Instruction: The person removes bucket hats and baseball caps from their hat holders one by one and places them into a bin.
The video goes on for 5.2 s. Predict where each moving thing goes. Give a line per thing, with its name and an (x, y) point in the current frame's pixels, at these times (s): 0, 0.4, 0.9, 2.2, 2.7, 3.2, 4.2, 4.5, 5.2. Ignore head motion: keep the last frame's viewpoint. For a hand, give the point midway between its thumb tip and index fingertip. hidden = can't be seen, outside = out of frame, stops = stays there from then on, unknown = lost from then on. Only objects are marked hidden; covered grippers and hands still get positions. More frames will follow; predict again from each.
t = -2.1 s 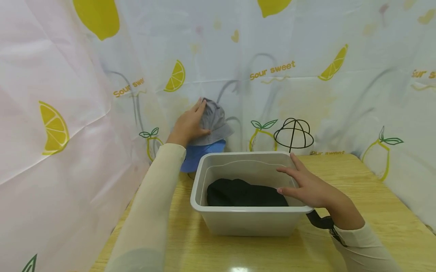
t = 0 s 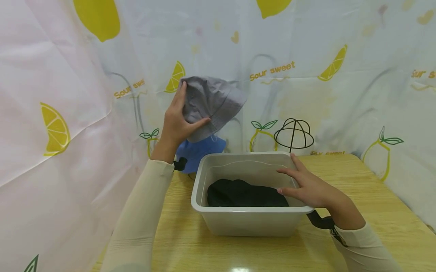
gray bucket hat: (212, 106) (214, 108) (221, 112) (233, 136) (238, 146) (239, 157) (242, 173) (245, 177) (246, 186)
left hand: (194, 101) (194, 105) (201, 110) (214, 129) (219, 137) (224, 147) (233, 163) (235, 167) (238, 174)

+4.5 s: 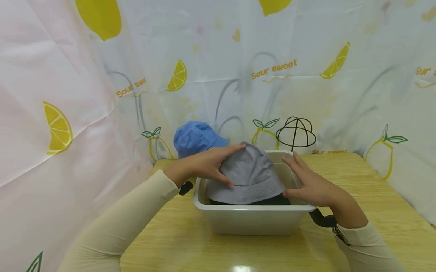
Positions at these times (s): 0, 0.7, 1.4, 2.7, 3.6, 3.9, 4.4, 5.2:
gray bucket hat: (246, 176) (248, 184) (251, 187) (257, 193) (258, 194) (257, 193) (251, 189) (245, 186)
left hand: (236, 166) (240, 173) (246, 184) (246, 196) (247, 198) (246, 196) (245, 186) (235, 165)

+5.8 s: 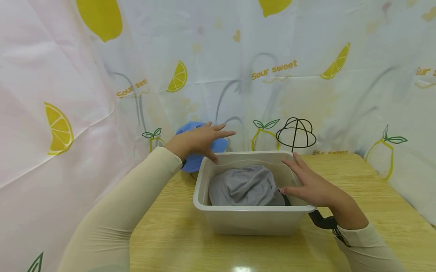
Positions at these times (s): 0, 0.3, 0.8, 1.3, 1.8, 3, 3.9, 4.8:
blue bucket hat: (195, 157) (195, 157) (195, 157) (195, 157) (195, 157) (203, 147) stops
left hand: (224, 148) (218, 138) (212, 130) (206, 129) (204, 128) (202, 132) (198, 130) (194, 129)

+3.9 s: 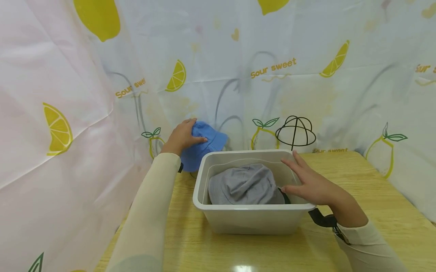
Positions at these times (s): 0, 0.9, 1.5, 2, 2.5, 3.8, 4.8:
blue bucket hat: (202, 145) (202, 144) (204, 142) (199, 139) (195, 137) (183, 137) (172, 127)
left hand: (197, 129) (193, 128) (194, 128) (190, 123) (185, 117) (166, 121) (155, 106)

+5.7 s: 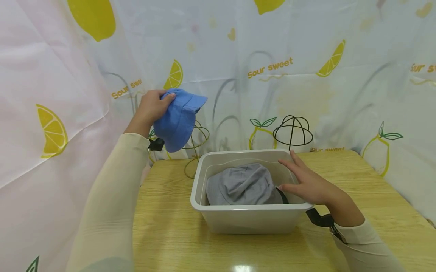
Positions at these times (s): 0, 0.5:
blue bucket hat: (177, 119) (189, 117)
left hand: (168, 92) (184, 90)

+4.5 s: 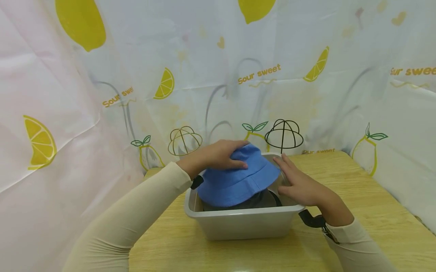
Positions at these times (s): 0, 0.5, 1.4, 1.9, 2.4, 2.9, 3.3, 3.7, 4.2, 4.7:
blue bucket hat: (238, 176) (244, 183) (248, 190) (251, 193) (254, 195) (256, 197) (258, 197) (257, 196) (252, 195) (246, 192)
left hand: (246, 154) (248, 173) (251, 188) (254, 194) (254, 198) (255, 201) (255, 203) (255, 201) (255, 197) (249, 185)

